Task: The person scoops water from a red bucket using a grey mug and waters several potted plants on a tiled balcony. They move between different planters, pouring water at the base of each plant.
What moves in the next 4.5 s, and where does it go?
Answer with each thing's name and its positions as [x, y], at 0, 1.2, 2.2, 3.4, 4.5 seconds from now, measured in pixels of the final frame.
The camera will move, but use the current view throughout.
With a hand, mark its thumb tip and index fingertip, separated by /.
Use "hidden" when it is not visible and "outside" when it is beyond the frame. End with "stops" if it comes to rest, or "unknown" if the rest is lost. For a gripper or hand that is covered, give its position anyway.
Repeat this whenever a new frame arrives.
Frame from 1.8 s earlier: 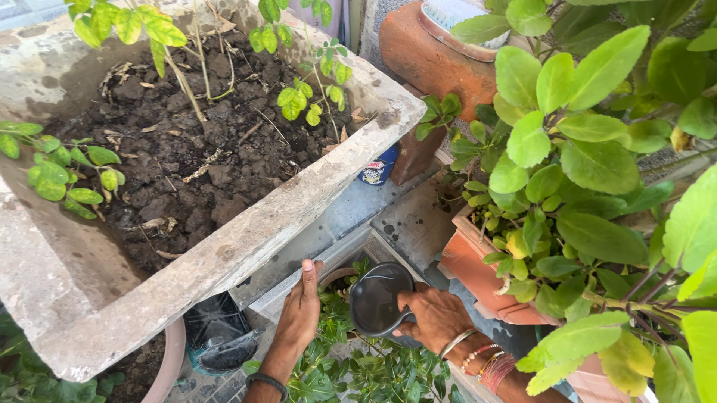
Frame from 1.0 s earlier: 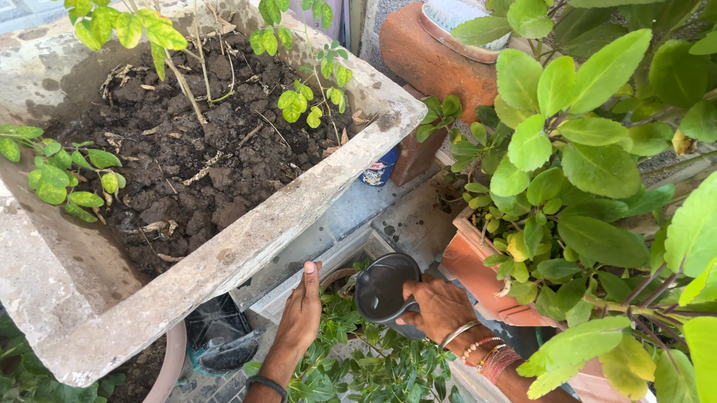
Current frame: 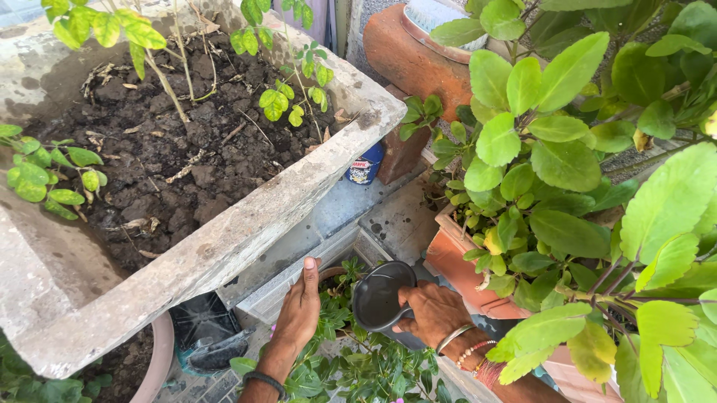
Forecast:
grey plastic mug: [385, 299] [382, 294] outside outside outside
left hand: [309, 265]/[317, 263] [293, 262]/[304, 260] outside/[82, 348] outside outside
right hand: [398, 331]/[404, 306] [393, 329]/[407, 306] outside outside outside

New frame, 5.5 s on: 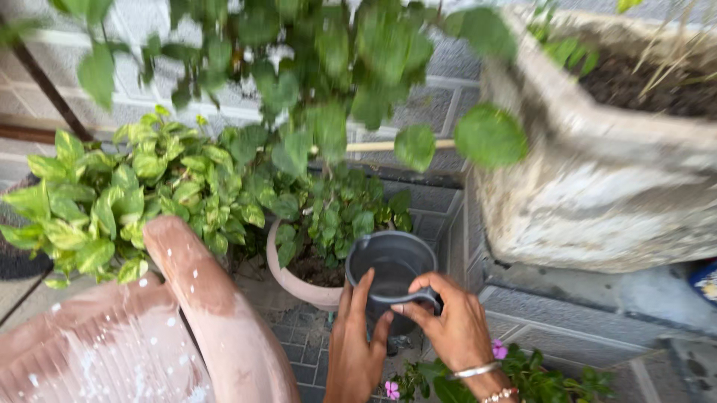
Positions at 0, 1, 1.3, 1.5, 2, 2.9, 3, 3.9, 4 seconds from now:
grey plastic mug: [391, 276] [421, 281] [412, 254] [407, 254] [409, 257] [393, 238] [392, 233] [387, 219] [387, 218]
left hand: [384, 315]/[367, 271] [350, 289]/[324, 256] [351, 270]/[328, 241] [344, 262]/[327, 236] [344, 251]/[328, 232] [315, 236]/[309, 230] [313, 235]/[309, 229] [306, 231]/[301, 222] [305, 231]/[302, 223]
right hand: [398, 308]/[416, 289] [434, 267]/[434, 276] [418, 242]/[422, 244] [408, 241]/[419, 234] [413, 241]/[418, 234] [387, 223]/[400, 217] [386, 220]/[396, 215] [376, 205]/[391, 201] [374, 206]/[390, 200]

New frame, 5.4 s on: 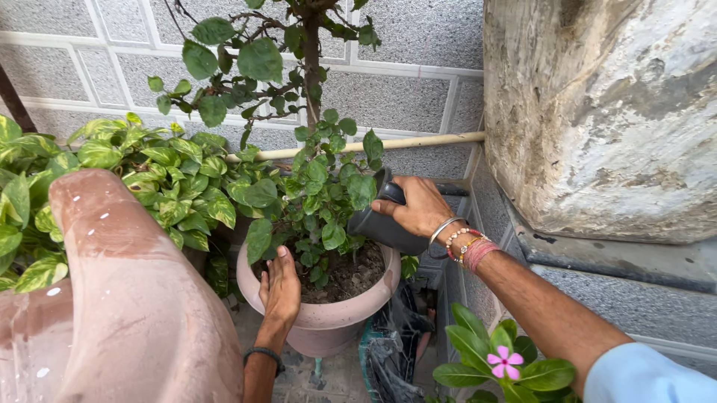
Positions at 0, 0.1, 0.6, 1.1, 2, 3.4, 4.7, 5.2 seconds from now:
grey plastic mug: [387, 218] [388, 221] [405, 228] [385, 237] [411, 235] [379, 203] [388, 208] [373, 200]
right hand: [374, 207]/[391, 201] [373, 212]/[391, 201] [389, 219]/[405, 205] [368, 220]/[387, 215] [388, 224]/[407, 209] [362, 198]/[368, 180] [370, 184]/[376, 176] [340, 222]/[346, 203]

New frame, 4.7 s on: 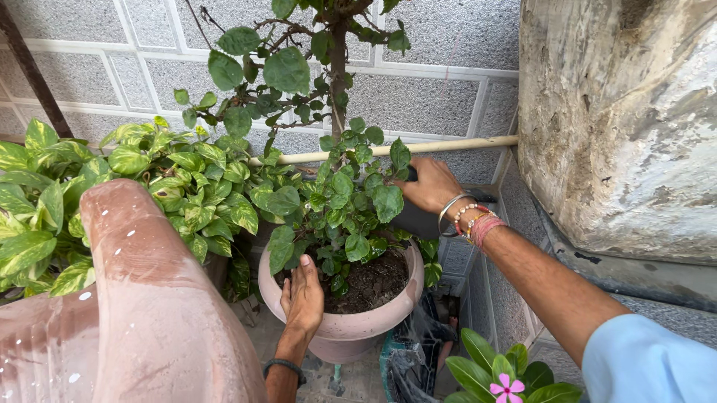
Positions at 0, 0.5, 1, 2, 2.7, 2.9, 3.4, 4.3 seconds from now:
grey plastic mug: [414, 210] [398, 202] [404, 182] [395, 189] [392, 89] outside hidden hidden
left hand: [308, 260]/[303, 258] [304, 261]/[300, 259] [308, 259]/[300, 256] [315, 237]/[299, 255] outside/[258, 44] outside unknown
right hand: [395, 186]/[402, 177] [365, 225]/[371, 205] [377, 229]/[375, 201] [378, 151]/[405, 136] outside/[394, 79] outside unknown

